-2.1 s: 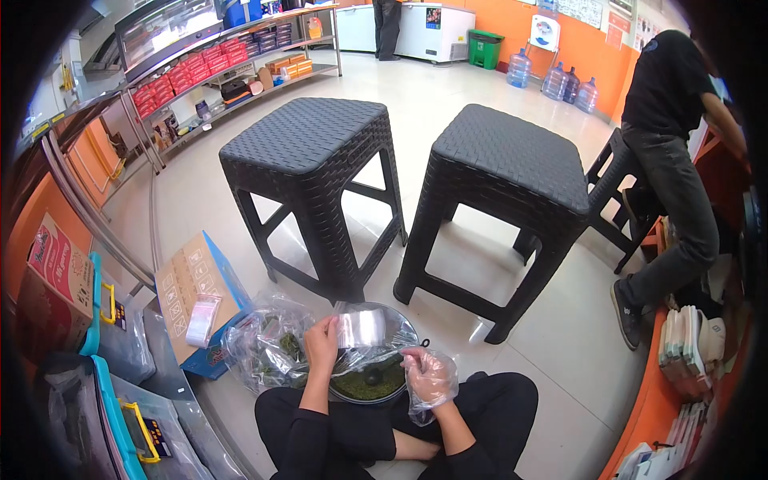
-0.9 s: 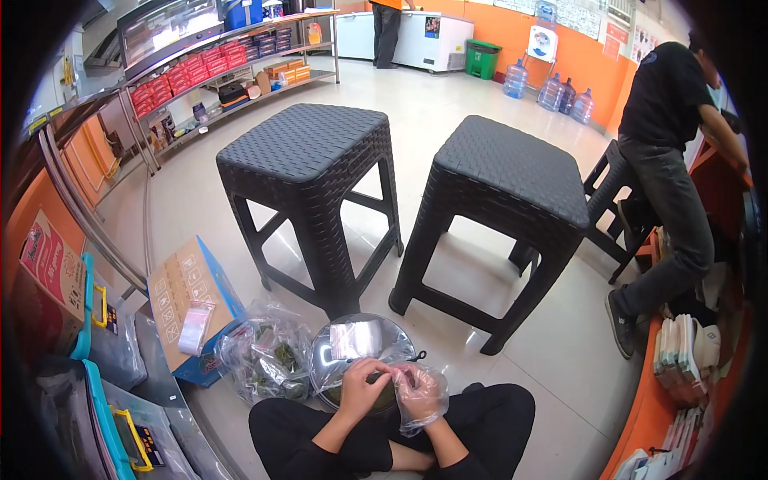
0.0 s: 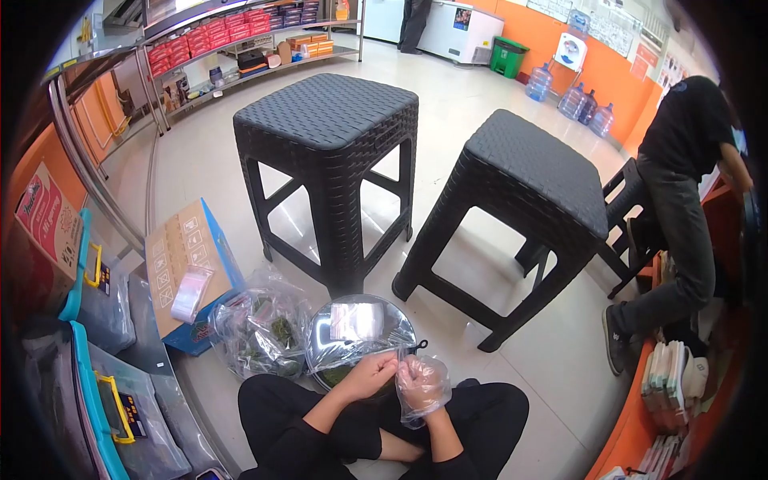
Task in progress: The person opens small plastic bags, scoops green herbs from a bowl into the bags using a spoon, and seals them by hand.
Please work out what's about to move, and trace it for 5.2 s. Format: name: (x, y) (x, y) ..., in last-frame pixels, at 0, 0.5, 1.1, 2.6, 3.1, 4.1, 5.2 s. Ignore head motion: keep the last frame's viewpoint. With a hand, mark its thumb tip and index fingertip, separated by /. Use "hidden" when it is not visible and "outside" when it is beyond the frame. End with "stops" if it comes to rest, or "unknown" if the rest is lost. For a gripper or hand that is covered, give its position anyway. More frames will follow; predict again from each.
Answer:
black long-handled spoon: (415, 347) (415, 347) (415, 347) (350, 381) (397, 363) (404, 358) (385, 363)
small clear plastic bag: (397, 365) (395, 359) (386, 363) (340, 329) (338, 339) (371, 356) (373, 350)
left hand: (398, 363)/(392, 371) (399, 372)/(393, 347) (388, 371)/(394, 348) (356, 327)/(351, 316) (345, 345)/(338, 326) (375, 371)/(369, 347) (391, 363)/(371, 341)
right hand: (398, 365)/(404, 374) (404, 364)/(407, 367) (383, 378)/(388, 365) (379, 370)/(373, 375) (423, 353)/(414, 358) (453, 349)/(441, 351) (421, 373)/(416, 373)

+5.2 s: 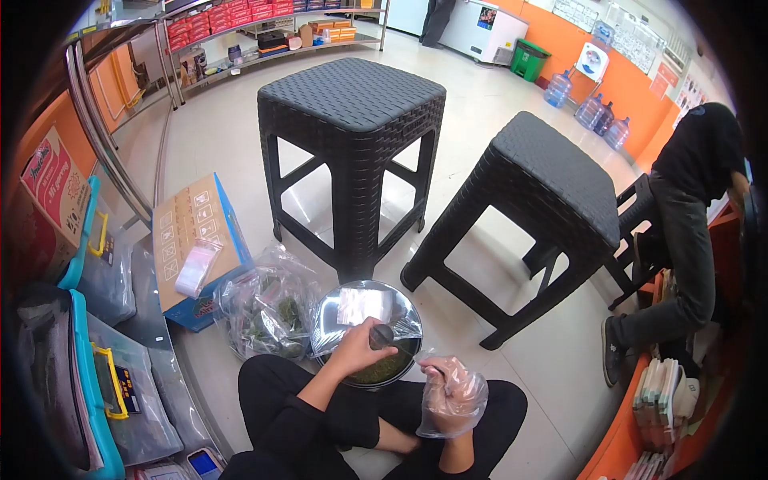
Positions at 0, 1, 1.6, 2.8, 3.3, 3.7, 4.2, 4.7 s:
black long-handled spoon: (404, 349) (402, 347) (438, 350) hidden hidden hidden hidden (390, 354)
small clear plastic bag: (380, 337) (380, 331) (359, 324) (398, 347) (396, 347) (398, 352) (395, 347) (312, 319)
left hand: (398, 352)/(379, 329) (401, 342)/(380, 321) (377, 322)/(361, 311) (388, 334)/(391, 331) (387, 334)/(386, 332) (396, 342)/(393, 339) (387, 340)/(382, 337) (306, 304)/(309, 305)
right hand: (433, 363)/(428, 363) (426, 383)/(421, 374) (490, 351)/(473, 353) (419, 338)/(414, 338) (414, 340)/(415, 342) (408, 343)/(407, 343) (411, 344)/(408, 344) (428, 339)/(421, 339)

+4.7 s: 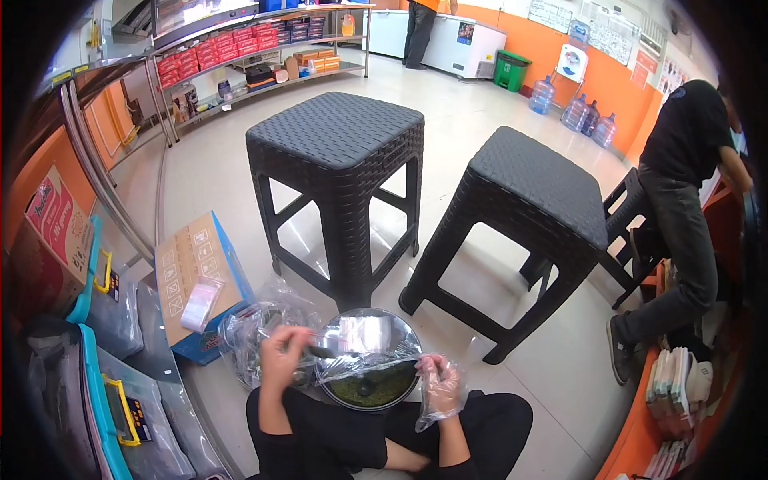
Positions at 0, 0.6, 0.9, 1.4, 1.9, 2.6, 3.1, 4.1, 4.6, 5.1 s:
small clear plastic bag: (312, 348) (274, 315) stops
small clear plastic bag: hidden hidden (356, 330) (394, 365) (397, 370) (400, 376) (400, 370) (374, 358) (344, 344) (354, 342)
left hand: (304, 334)/(308, 335) (353, 335)/(350, 320) (344, 324)/(344, 315) (389, 362)/(389, 357) (397, 367)/(395, 361) (402, 372)/(398, 380) (394, 376)/(385, 367) (373, 366)/(370, 336) (351, 343)/(352, 331) (363, 351)/(359, 325)
right hand: (425, 360)/(419, 360) (416, 363)/(410, 363) (417, 364)/(413, 364) (395, 371)/(398, 365) (401, 369)/(403, 362) (403, 373)/(404, 380) (411, 372)/(419, 374) (399, 389)/(399, 370) (418, 386)/(417, 369) (400, 390)/(401, 371)

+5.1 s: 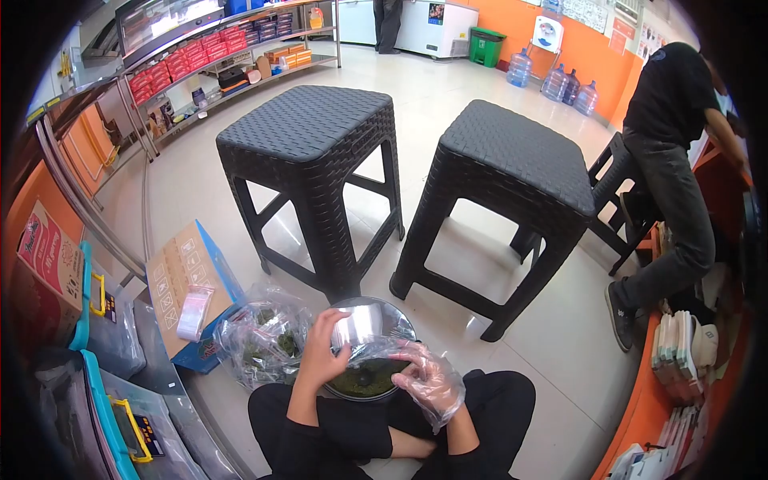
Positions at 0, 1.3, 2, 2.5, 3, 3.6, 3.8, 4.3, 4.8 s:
black long-handled spoon: (383, 366) (342, 391) (397, 361) (422, 352) (415, 352) (388, 358) (387, 357) (386, 357) (405, 353)
small clear plastic bag: (343, 334) (318, 325) (331, 333) (364, 357) (372, 357) stops
left hand: (352, 342)/(345, 316) (308, 317)/(320, 305) (343, 335)/(329, 311) (363, 373)/(362, 347) (377, 373)/(372, 347) (378, 368)/(373, 342) stops
right hand: (393, 378)/(392, 358) (354, 392)/(349, 390) (418, 350)/(407, 361) (478, 334)/(465, 340) (460, 337)/(446, 346) (425, 358)/(418, 363) (423, 359)/(416, 363) (427, 358)/(421, 363) (456, 345)/(444, 349)

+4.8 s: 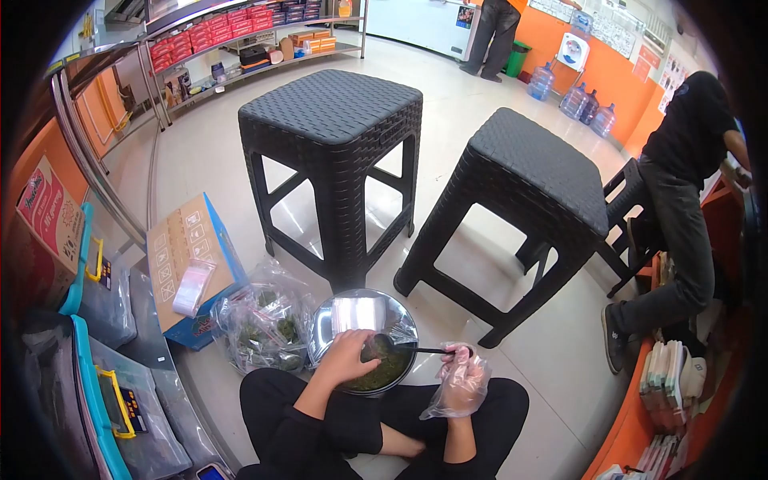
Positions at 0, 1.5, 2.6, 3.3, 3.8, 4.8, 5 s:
black long-handled spoon: (420, 350) (385, 364) stops
small clear plastic bag: (373, 348) (374, 345) (393, 350) (389, 354) (270, 315) stops
left hand: (379, 362)/(374, 334) (384, 355)/(362, 315) (380, 338)/(382, 338) (376, 344)/(377, 343) (264, 305)/(264, 302) (326, 311)/(324, 312) (331, 306)/(331, 305)
right hand: (463, 347)/(449, 350) (377, 362)/(381, 344) (409, 341)/(405, 343) (404, 348)/(400, 349) stops

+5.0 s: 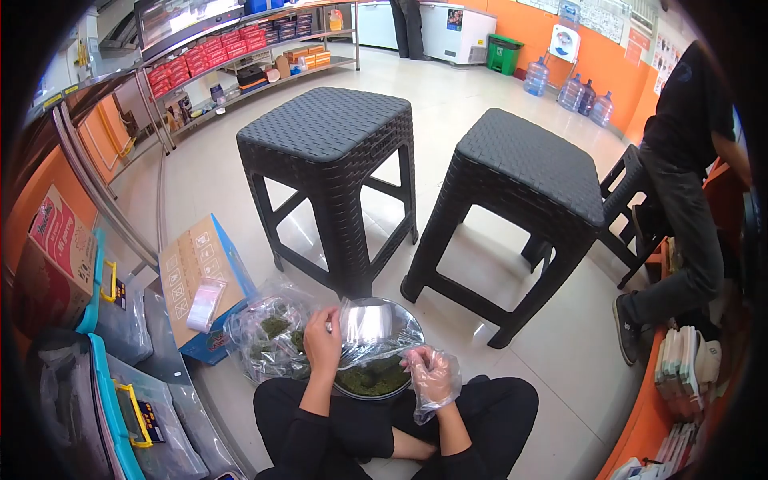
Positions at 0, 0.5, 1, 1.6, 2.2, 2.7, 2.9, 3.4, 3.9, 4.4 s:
black long-handled spoon: (390, 370) (390, 370) (390, 370) (390, 370) (390, 370) (403, 355) (395, 359) (396, 361) (404, 351) (381, 363)
small clear plastic bag: (348, 319) (393, 359) (401, 360) (400, 363) (400, 358) (367, 341) (362, 342) (358, 339) (336, 330) (326, 321)
left hand: (336, 315)/(337, 314) (395, 353)/(395, 350) (400, 356)/(399, 356) (401, 360)/(394, 361) (409, 377)/(410, 344) (381, 349)/(368, 324) (381, 349)/(370, 328) (374, 346)/(360, 322) (327, 315)/(348, 313) (331, 315)/(334, 307)
right hand: (410, 354)/(406, 356) (398, 354)/(398, 350) (405, 356)/(405, 356) (406, 360)/(410, 362) (411, 360)/(412, 362) (421, 348)/(431, 346) (418, 351)/(422, 351) (416, 354)/(429, 349) (414, 346)/(421, 347) (397, 358)/(395, 358)

